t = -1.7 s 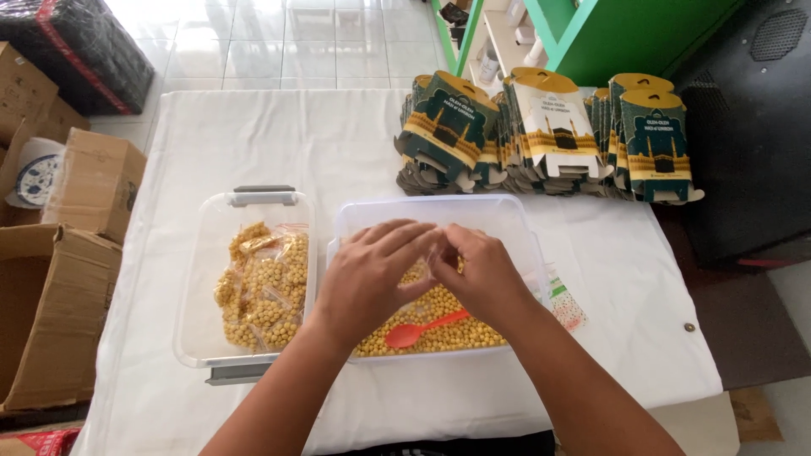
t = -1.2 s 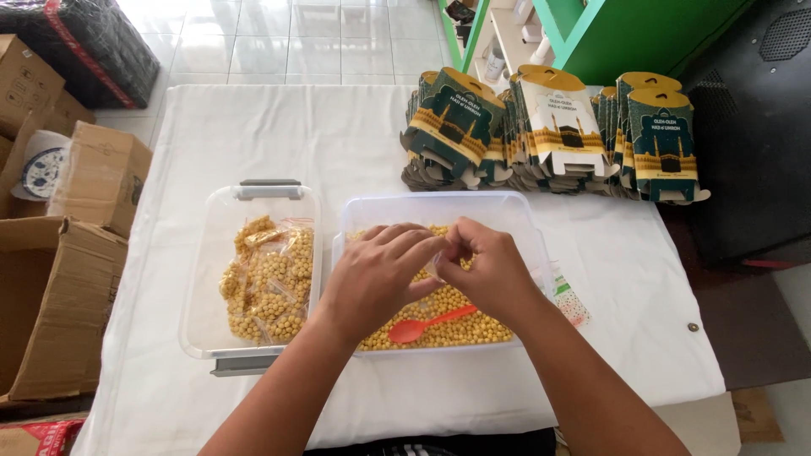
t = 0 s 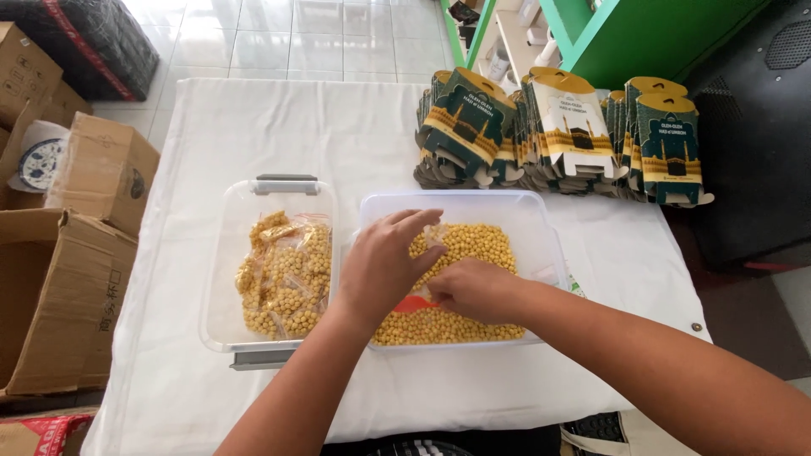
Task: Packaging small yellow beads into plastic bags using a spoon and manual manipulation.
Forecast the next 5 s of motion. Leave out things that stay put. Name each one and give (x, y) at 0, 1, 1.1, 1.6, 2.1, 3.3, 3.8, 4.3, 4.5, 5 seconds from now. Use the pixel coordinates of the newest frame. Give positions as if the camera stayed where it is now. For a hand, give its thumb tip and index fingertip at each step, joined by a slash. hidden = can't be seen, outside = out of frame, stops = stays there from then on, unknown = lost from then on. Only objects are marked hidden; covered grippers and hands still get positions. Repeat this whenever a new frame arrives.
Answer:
red plastic spoon: (422, 303) (506, 243) (504, 241) (507, 230) (422, 296) (502, 255) (507, 240) (462, 281) (446, 309) (460, 302)
small clear zip bag: (430, 241) (438, 253) (436, 257) (435, 255) (432, 250) (442, 266) (441, 259) (430, 242) (429, 243) (430, 235)
left hand: (437, 254)/(441, 216) (444, 266)/(453, 227) (446, 267)/(456, 231) (449, 265)/(449, 226) (448, 262)/(442, 220) (445, 276)/(460, 237) (443, 274)/(455, 230) (443, 256)/(438, 217) (441, 255)/(439, 218) (439, 246)/(436, 211)
right hand: (445, 309)/(449, 306) (522, 237)/(514, 253) (515, 237)/(514, 249) (518, 220)/(530, 244) (428, 297)/(438, 292) (509, 255)/(522, 270) (515, 234)/(535, 254) (481, 281)/(478, 284) (459, 299)/(460, 305) (481, 289)/(474, 294)

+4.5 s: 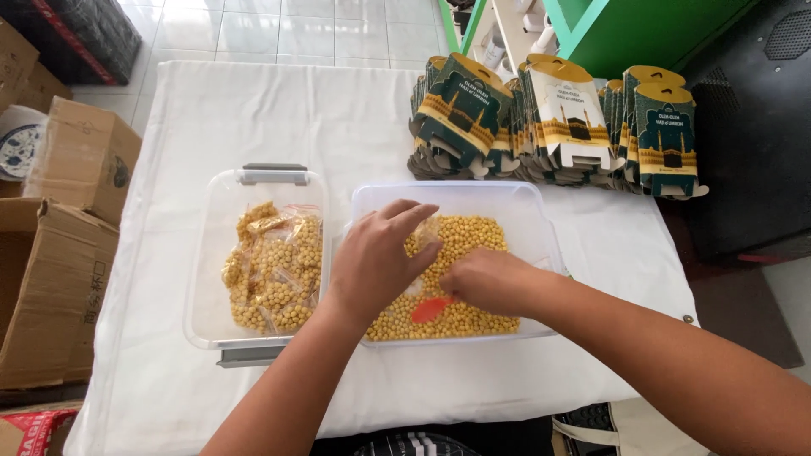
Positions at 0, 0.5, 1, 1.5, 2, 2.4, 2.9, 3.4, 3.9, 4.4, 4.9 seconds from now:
red plastic spoon: (441, 304) (456, 297) (466, 312) (489, 250) (466, 224) (485, 209) (461, 300) (468, 283) (483, 223) (483, 221) (453, 300)
small clear zip bag: (423, 236) (425, 228) (424, 228) (426, 237) (434, 244) (427, 238) (427, 235) (426, 237) (432, 241) (423, 239) (436, 249)
left hand: (436, 248)/(434, 209) (434, 239)/(431, 203) (438, 239)/(435, 203) (437, 246)/(441, 211) (438, 253)/(444, 216) (437, 252)/(435, 209) (440, 246)/(433, 205) (438, 250)/(438, 212) (438, 253)/(442, 210) (430, 247)/(431, 206) (448, 242)/(422, 241)
right hand: (453, 292)/(455, 298) (476, 282)/(469, 287) (483, 299)/(480, 308) (516, 228)/(505, 240) (485, 211)/(497, 231) (520, 202)/(516, 218) (483, 284)/(481, 295) (493, 270)/(484, 283) (508, 206)/(506, 222) (510, 212)/(513, 220) (427, 289)/(427, 261)

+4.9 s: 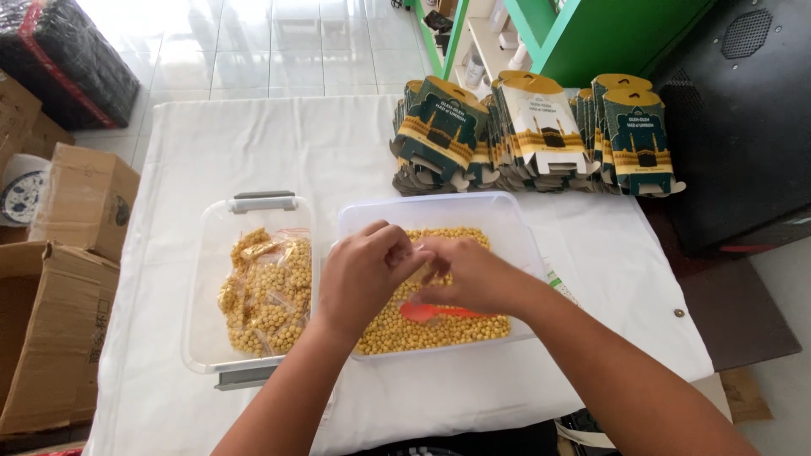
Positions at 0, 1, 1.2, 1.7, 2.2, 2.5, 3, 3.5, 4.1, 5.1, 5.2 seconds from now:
small clear zip bag: (418, 262) (424, 254) (421, 252) (423, 264) (418, 246) (352, 232) hidden hidden hidden hidden hidden
small clear zip bag: hidden hidden hidden hidden hidden hidden hidden hidden (282, 408) (412, 253) (415, 247)
left hand: (427, 255)/(404, 255) (412, 238)/(412, 237) (412, 239)/(413, 241) (419, 248)/(420, 249) (401, 229)/(404, 233) (324, 216)/(326, 220) (284, 336)/(274, 349) (281, 412)/(286, 410) (283, 411)/(278, 404) (424, 259)/(410, 244) (427, 258)/(418, 257)
right hand: (412, 301)/(411, 274) (434, 238)/(436, 240) (428, 245)/(432, 243) (422, 248)/(426, 251) (433, 232)/(434, 236) (426, 242)/(441, 233) (427, 253)/(435, 247) (429, 263)/(436, 258) (431, 253)/(434, 258) (428, 257)/(425, 257) (427, 259)/(429, 261)

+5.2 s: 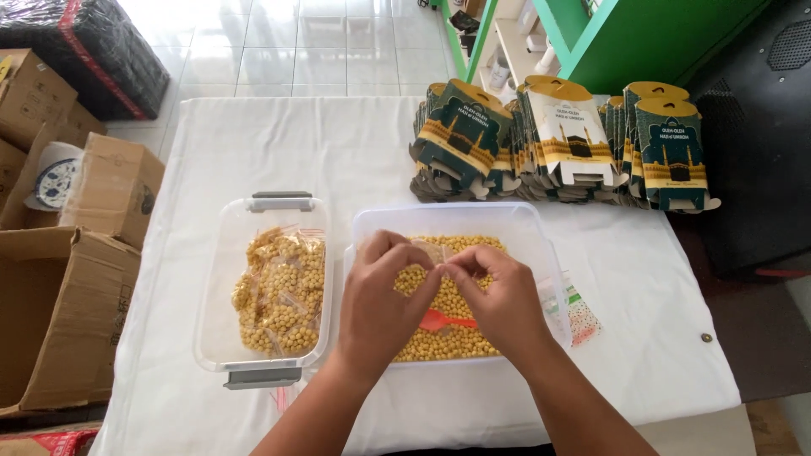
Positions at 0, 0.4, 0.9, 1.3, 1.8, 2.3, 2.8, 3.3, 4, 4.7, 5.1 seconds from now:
small clear zip bag: (430, 256) (452, 262) (440, 258) (427, 255) (433, 255) (440, 255) (450, 245) (457, 279) (447, 283) stops
left hand: (442, 268)/(433, 267) (448, 278)/(447, 276) (439, 270)/(437, 274) (445, 278)/(431, 297) (441, 285)/(428, 294) (445, 287)/(433, 299) (451, 294)/(456, 254) (450, 292)/(467, 265) (459, 290)/(456, 262) stops
right hand: (442, 268)/(443, 270) (432, 281)/(447, 291) (440, 274)/(445, 290) (441, 272)/(445, 290) (443, 272)/(443, 289) (447, 277)/(452, 278) (454, 267)/(461, 280) (452, 280)/(451, 282) (452, 276)/(459, 283) (452, 283)/(455, 282) (454, 276)/(450, 283)

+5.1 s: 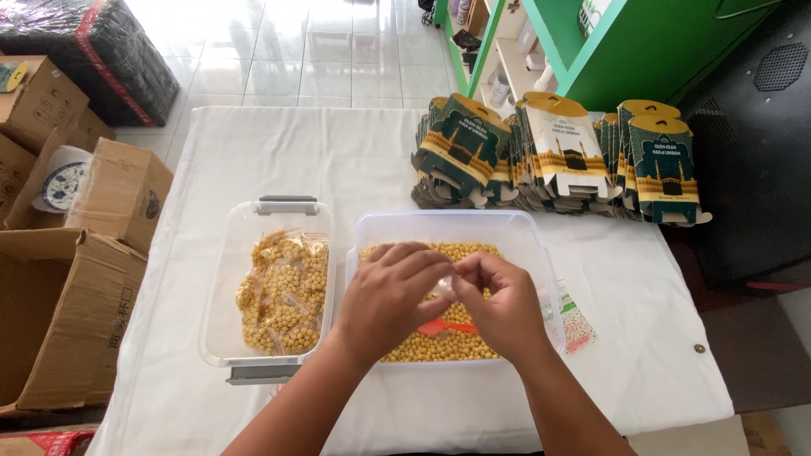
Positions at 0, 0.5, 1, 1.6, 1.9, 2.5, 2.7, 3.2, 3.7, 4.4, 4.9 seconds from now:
red plastic spoon: (454, 327) (449, 325) (397, 251) (420, 250) (430, 275) (451, 329) (465, 307) (494, 264) (486, 263) (448, 348) (492, 288)
small clear zip bag: (444, 286) (428, 264) (412, 244) (415, 249) (414, 255) (413, 263) (418, 270) (429, 281) (432, 281) (425, 274) (426, 281)
left hand: (454, 291)/(457, 270) (439, 267)/(433, 250) (427, 252)/(412, 234) (424, 253)/(411, 232) (428, 258)/(414, 234) (429, 269)/(422, 250) (431, 275)/(426, 255) (442, 290)/(435, 265) (437, 291)/(435, 266) (437, 284)/(428, 256) (437, 290)/(429, 266)
right hand: (453, 278)/(449, 284) (462, 315)/(466, 319) (432, 257)/(438, 259) (458, 252)/(458, 254) (470, 288)/(474, 296) (462, 325)/(463, 331) (476, 300)/(471, 311) (509, 251)/(506, 263) (500, 256)/(515, 271) (469, 347)/(468, 347) (513, 284)/(505, 297)

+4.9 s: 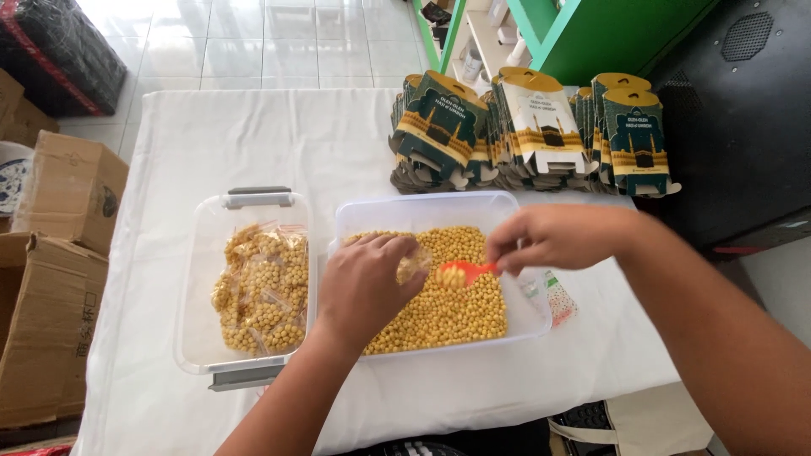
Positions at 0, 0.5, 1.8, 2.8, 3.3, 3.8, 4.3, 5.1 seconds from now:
red plastic spoon: (479, 270) (454, 261) (459, 293) (476, 254) (435, 307) stops
small clear zip bag: (412, 266) (417, 273) (412, 265) (414, 262) (421, 256) (421, 255) (426, 252) (425, 260)
left hand: (424, 274)/(414, 251) (423, 277)/(418, 256) (420, 272)/(412, 249) (420, 268)/(410, 251) (437, 259)/(405, 260) (410, 240)/(414, 240) (412, 239)/(411, 239) (418, 248)/(419, 247)
right hand: (499, 264)/(491, 278) (457, 254)/(492, 273) (473, 285)/(468, 295) (497, 250)/(492, 257) (413, 281)/(430, 281) (429, 242)/(427, 238) (436, 236)/(438, 242) (427, 249)/(428, 248)

